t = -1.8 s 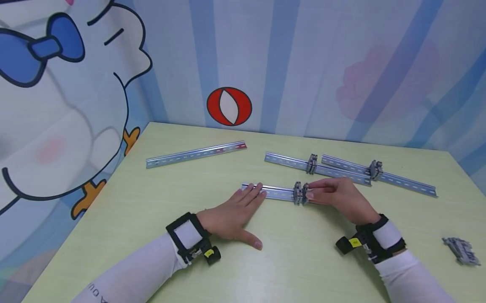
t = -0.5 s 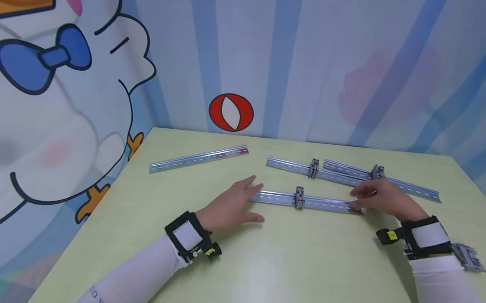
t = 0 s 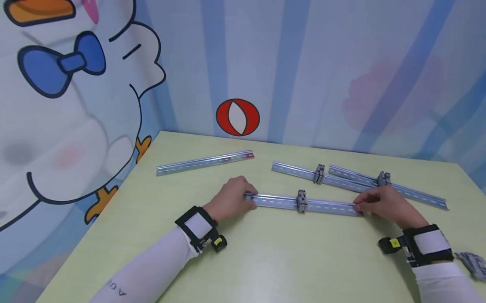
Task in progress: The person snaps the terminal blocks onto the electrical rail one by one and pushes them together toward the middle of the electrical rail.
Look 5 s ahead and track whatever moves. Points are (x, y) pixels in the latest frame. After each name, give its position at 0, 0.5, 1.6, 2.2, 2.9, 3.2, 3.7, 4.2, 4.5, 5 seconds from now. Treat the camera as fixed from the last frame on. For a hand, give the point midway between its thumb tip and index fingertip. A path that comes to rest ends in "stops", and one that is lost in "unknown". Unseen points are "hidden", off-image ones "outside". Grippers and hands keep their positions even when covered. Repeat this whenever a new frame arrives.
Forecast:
metal rail with mounted terminal blocks: (304, 205) (304, 196) (299, 187) stops
slotted metal rail: (205, 162) (205, 162) (205, 162) (205, 162) (205, 162) (207, 162) (207, 162) (207, 163) (205, 159) (213, 155)
gray terminal block: (305, 201) (305, 193) (299, 184) stops
left hand: (256, 198) (256, 188) (252, 177) (218, 185) (161, 182) (162, 173) (166, 169) (164, 166) (163, 164) (172, 161)
right hand: (345, 202) (343, 192) (339, 186) (319, 175) (268, 159) (251, 153) (248, 152) (247, 153) (245, 148) (250, 150)

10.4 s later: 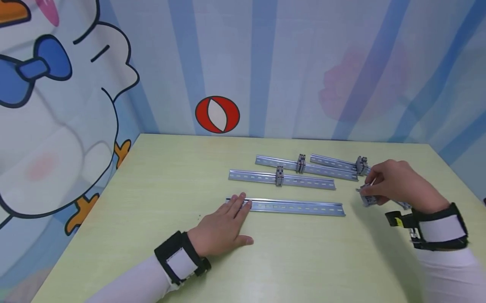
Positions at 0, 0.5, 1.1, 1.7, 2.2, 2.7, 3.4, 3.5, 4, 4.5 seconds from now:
gray terminal block: (368, 195) (343, 205) (341, 206) (341, 207) (341, 208) (338, 207) (334, 206) (332, 206) (322, 204) (310, 203)
right hand: (352, 189) (331, 198) (333, 196) (331, 197) (332, 195) (330, 196) (327, 196) (325, 196) (316, 195) (303, 195)

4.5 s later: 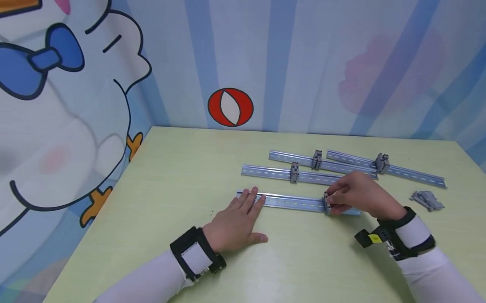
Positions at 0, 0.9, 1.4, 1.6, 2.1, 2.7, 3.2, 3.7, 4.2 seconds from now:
gray terminal block: (327, 203) (289, 199) stops
gray terminal block: (430, 200) (430, 200) (430, 200) (430, 200) (430, 200) (430, 200) (430, 200) (428, 198) (419, 190)
right hand: (319, 194) (283, 190) (281, 184) (289, 178) (340, 161) (428, 160) (422, 191) (417, 194) (400, 186)

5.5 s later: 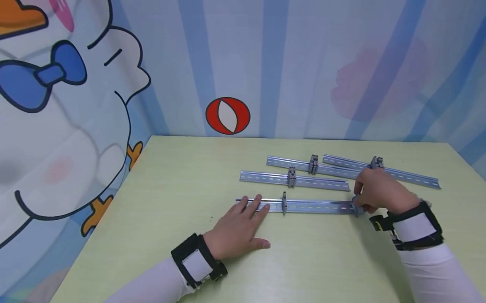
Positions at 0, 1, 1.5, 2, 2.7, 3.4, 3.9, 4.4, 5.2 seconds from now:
gray terminal block: (358, 206) (354, 206) (355, 206) (354, 205) (351, 205) (333, 204) (319, 203) (307, 203) (289, 203)
right hand: (345, 198) (348, 194) (343, 198) (346, 195) (345, 196) (326, 195) (313, 195) (300, 195) (286, 195)

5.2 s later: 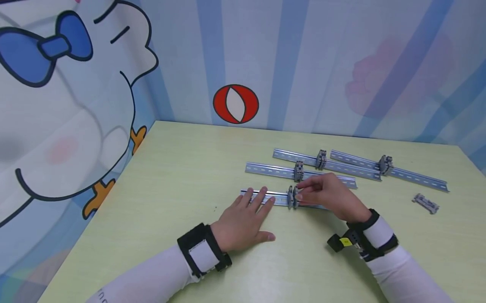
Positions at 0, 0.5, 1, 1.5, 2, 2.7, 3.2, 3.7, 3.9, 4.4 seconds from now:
right hand: (292, 189) (290, 189) (287, 190) (288, 189) (303, 183) (369, 162) (408, 168) (413, 189) (411, 194) (410, 198)

